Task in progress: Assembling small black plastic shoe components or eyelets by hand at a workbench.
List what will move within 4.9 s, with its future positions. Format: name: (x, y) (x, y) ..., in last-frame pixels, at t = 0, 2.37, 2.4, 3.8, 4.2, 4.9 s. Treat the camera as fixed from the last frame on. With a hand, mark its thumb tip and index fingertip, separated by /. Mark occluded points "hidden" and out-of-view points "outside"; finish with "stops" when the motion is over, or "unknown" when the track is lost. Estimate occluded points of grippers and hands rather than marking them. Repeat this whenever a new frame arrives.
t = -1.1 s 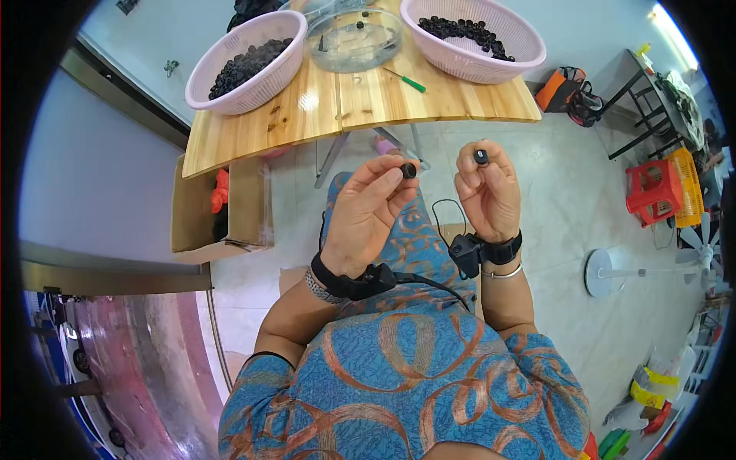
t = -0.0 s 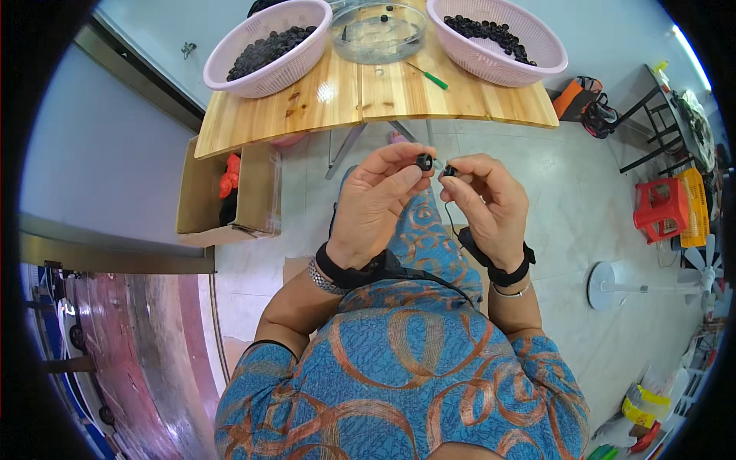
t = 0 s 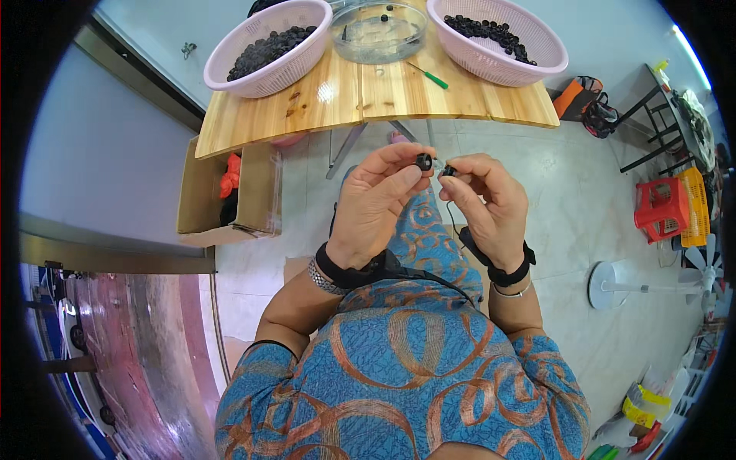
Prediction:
small black plastic insert: (449, 171) (434, 179) stops
left hand: (409, 170)/(415, 147) (407, 181)/(417, 162) stops
right hand: (449, 184)/(453, 165) (433, 188)/(444, 173) stops

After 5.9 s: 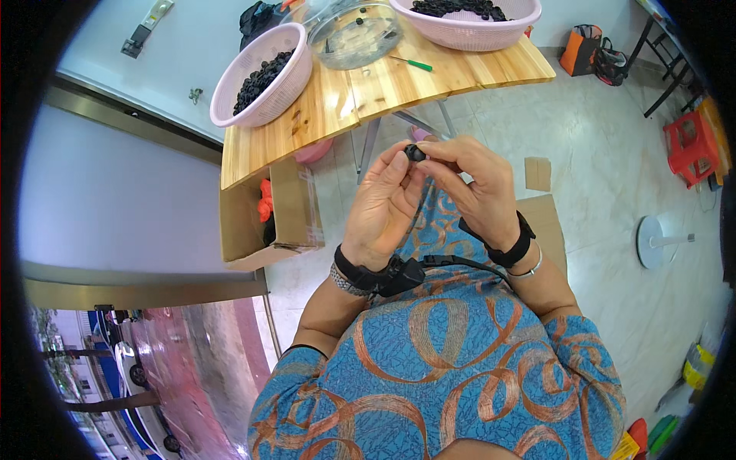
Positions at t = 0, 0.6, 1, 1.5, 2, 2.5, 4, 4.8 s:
left hand: (394, 160)/(405, 144) (383, 159)/(396, 144) (383, 163)/(390, 139) (388, 164)/(394, 142) (387, 164)/(394, 143) (386, 163)/(391, 142) (391, 164)/(395, 143) (396, 169)/(397, 150)

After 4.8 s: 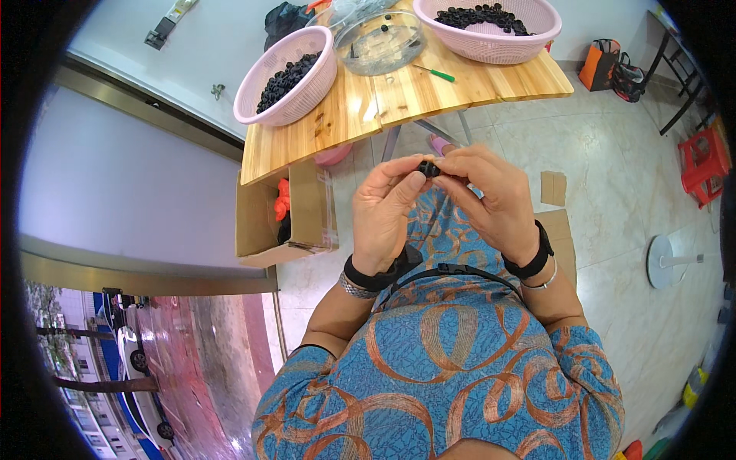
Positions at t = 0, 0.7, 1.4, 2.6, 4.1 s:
round black plastic cap: (425, 168) (428, 169) (435, 182) (445, 181) (399, 151)
small black plastic insert: (434, 170) (436, 172) (441, 183) (449, 181) hidden
left hand: (416, 176)/(418, 158) (419, 179)/(420, 162) (420, 185)/(429, 172) (422, 177)/(437, 171) (386, 154)/(394, 138)
right hand: (446, 181)/(446, 165) (445, 182)/(446, 164) (442, 198)/(444, 170) (447, 195)/(463, 178) (410, 156)/(397, 139)

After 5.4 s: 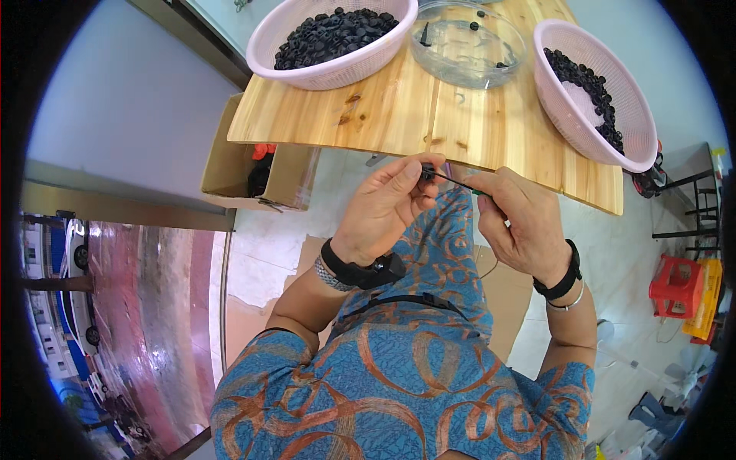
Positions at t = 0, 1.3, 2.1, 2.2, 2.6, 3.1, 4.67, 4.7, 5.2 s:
round black plastic cap: (427, 172) (432, 135) (455, 172) (457, 170) (462, 166) hidden hidden hidden hidden
small black plastic insert: (430, 174) (435, 133) (464, 174) (469, 169) (484, 167) (478, 177) (504, 183) (504, 183) (498, 192)
green-handled screwdriver: (478, 192) (514, 115) (514, 126) stops
left hand: (410, 164)/(437, 159) (415, 138)/(425, 121) (445, 176)/(451, 162) (445, 174)/(451, 161) (448, 169)/(457, 154) (464, 180)/(469, 166) (493, 187)/(498, 176) stops
right hand: (490, 204)/(479, 185) (528, 139)/(520, 112) (468, 187)/(468, 168) (471, 184)/(471, 167) (493, 175)/(485, 158) (485, 190)/(481, 168) (520, 182)/(500, 181) (520, 182)/(500, 181) (503, 203)/(500, 182)

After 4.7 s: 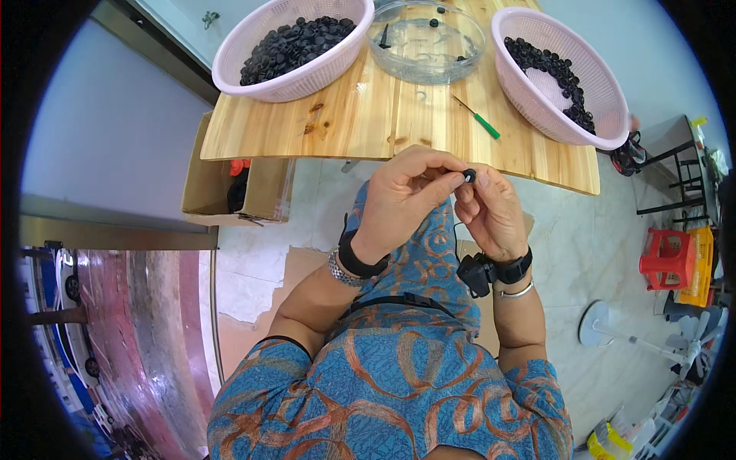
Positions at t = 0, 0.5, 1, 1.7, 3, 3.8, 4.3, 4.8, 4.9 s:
round black plastic cap: hidden hidden (439, 174) (420, 172) (426, 182) (430, 192) (426, 188) stops
small black plastic insert: (469, 175) (464, 184) (476, 188) (450, 183) (437, 188) (440, 196) (438, 191) (445, 191) (446, 191)
left hand: (457, 180)/(461, 168) (453, 182)/(456, 171) (435, 178)/(444, 163) (403, 178)/(418, 156) (410, 186)/(422, 169) (420, 199)/(425, 180) (407, 189)/(419, 173) unknown
right hand: (486, 172)/(465, 173) (470, 194)/(465, 174) (470, 197)/(476, 178) (452, 196)/(459, 178) (438, 201)/(447, 182) (445, 207)/(453, 192) (442, 206)/(448, 186) stops

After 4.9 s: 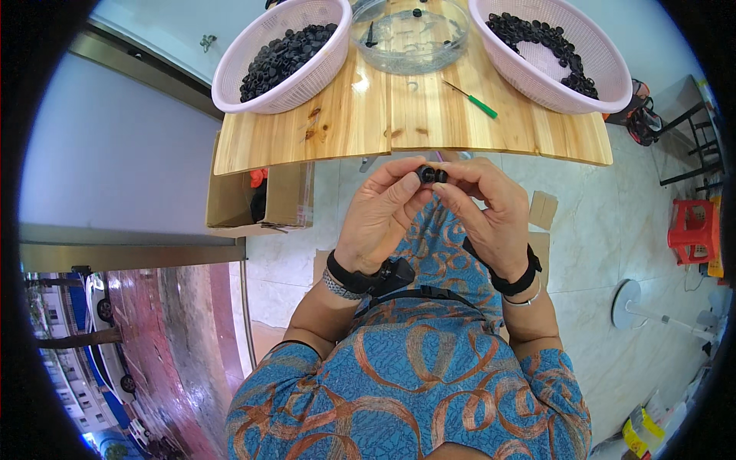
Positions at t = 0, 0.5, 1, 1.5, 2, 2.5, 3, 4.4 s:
round black plastic cap: (425, 174) (430, 175) (431, 181) (431, 187) (434, 201) (428, 178) (276, 92) hidden
small black plastic insert: (440, 176) (443, 176) (439, 185) (436, 188) (440, 201) (430, 179) (278, 93) hidden
left hand: (406, 179)/(416, 161) (411, 180)/(421, 162) (417, 186)/(424, 168) (418, 191)/(426, 172) (418, 198)/(431, 187) (408, 183)/(421, 171) (267, 93)/(278, 81) (355, 9)/(362, 11)
right hand: (443, 191)/(446, 170) (445, 190)/(449, 171) (449, 195)/(454, 179) (445, 198)/(451, 182) (438, 222)/(451, 196) (430, 202)/(444, 183) (464, 189)/(472, 156) (520, 124)/(527, 91)

